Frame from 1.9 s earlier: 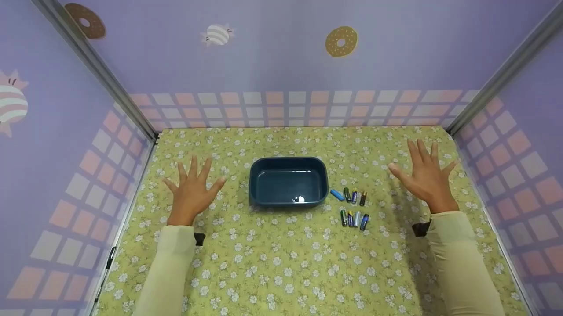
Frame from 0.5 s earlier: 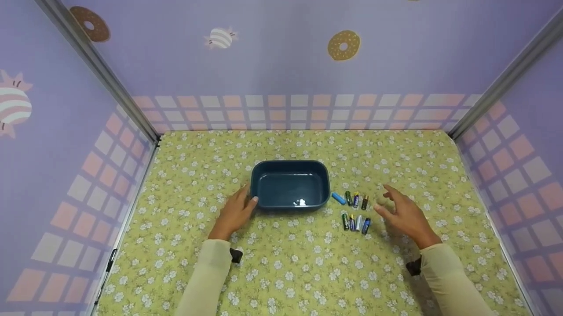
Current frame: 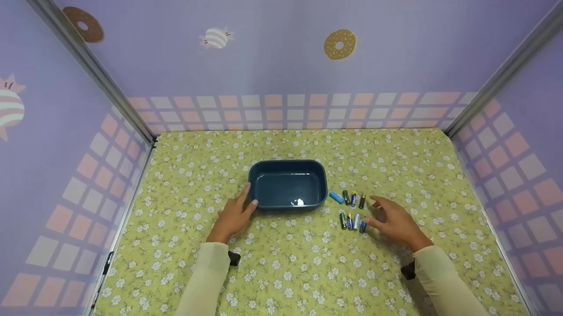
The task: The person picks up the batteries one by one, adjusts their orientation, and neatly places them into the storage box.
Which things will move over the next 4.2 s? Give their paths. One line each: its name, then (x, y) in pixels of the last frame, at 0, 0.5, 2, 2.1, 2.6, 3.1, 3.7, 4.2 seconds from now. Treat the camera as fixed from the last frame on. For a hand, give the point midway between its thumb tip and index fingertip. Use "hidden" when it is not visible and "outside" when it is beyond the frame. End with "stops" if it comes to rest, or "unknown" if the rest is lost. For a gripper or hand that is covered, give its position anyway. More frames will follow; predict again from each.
blue and black battery: (363, 226) (363, 226) (365, 221) (365, 220) (361, 208) (348, 193) (323, 177) (298, 169)
right hand: (363, 205) (359, 220) (361, 220) (360, 219) (356, 207) (344, 191) (319, 174) (294, 169)

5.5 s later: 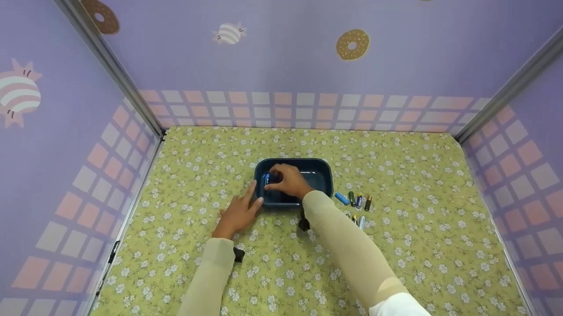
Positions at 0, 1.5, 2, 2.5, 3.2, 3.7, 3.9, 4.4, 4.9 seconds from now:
right hand: (264, 177) (262, 184) (272, 172) (309, 155) (366, 161) (373, 181) (371, 188) (366, 198) (363, 200)

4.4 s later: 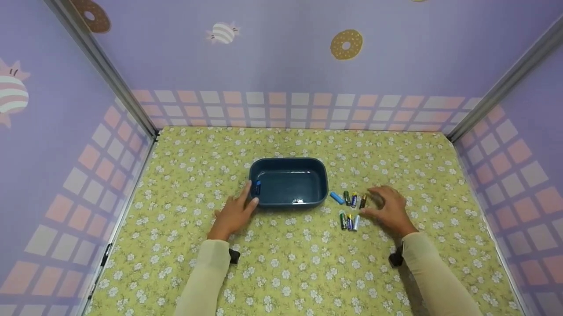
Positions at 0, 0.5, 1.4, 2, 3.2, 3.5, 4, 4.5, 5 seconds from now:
black and gold battery: (362, 203) (362, 203) (363, 202) (363, 202) (354, 188) (347, 182) (328, 172) (301, 169) (280, 168)
right hand: (361, 197) (358, 199) (358, 200) (359, 200) (349, 186) (341, 180) (323, 170) (297, 168) (276, 168)

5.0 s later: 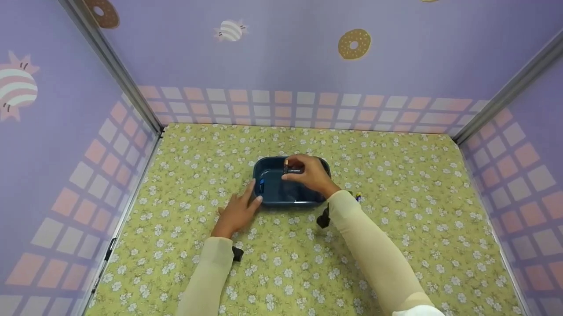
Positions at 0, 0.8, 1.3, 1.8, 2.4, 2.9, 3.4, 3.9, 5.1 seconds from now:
black and gold battery: (285, 167) (270, 174) (266, 179) (265, 183) stops
right hand: (281, 167) (266, 173) (261, 178) (260, 182) (261, 184) (261, 184) (268, 175) (300, 161) (369, 190)

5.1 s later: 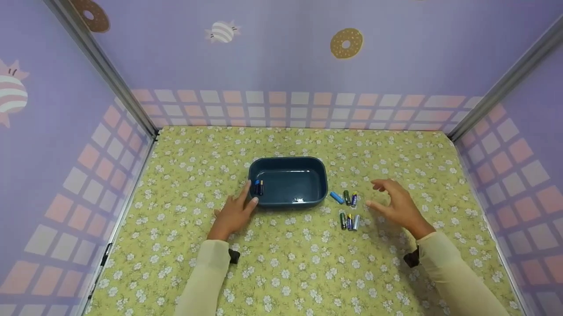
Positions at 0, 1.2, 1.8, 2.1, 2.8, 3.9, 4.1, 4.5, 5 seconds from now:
pale blue-white battery: (356, 222) (356, 222) (356, 222) (357, 223) (358, 221) (342, 201) (338, 198) (328, 186) (316, 177)
right hand: (365, 189) (354, 217) (352, 220) (352, 221) (352, 219) (338, 199) (334, 195) (323, 185) (311, 175)

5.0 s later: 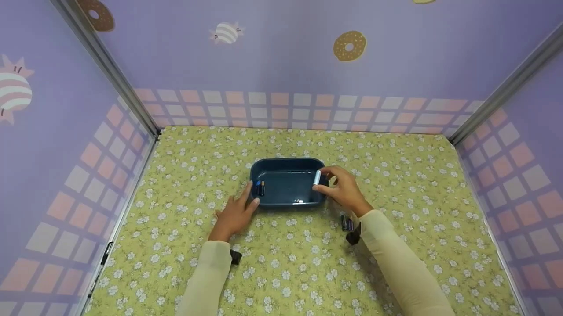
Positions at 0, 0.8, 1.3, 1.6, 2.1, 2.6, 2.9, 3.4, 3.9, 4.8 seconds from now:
pale blue-white battery: (318, 178) (293, 170) (279, 169) (271, 172) (267, 178) (267, 183) (267, 184) stops
right hand: (312, 176) (289, 169) (275, 169) (267, 172) (264, 177) (263, 182) (263, 183) (264, 184) (263, 185) (267, 182)

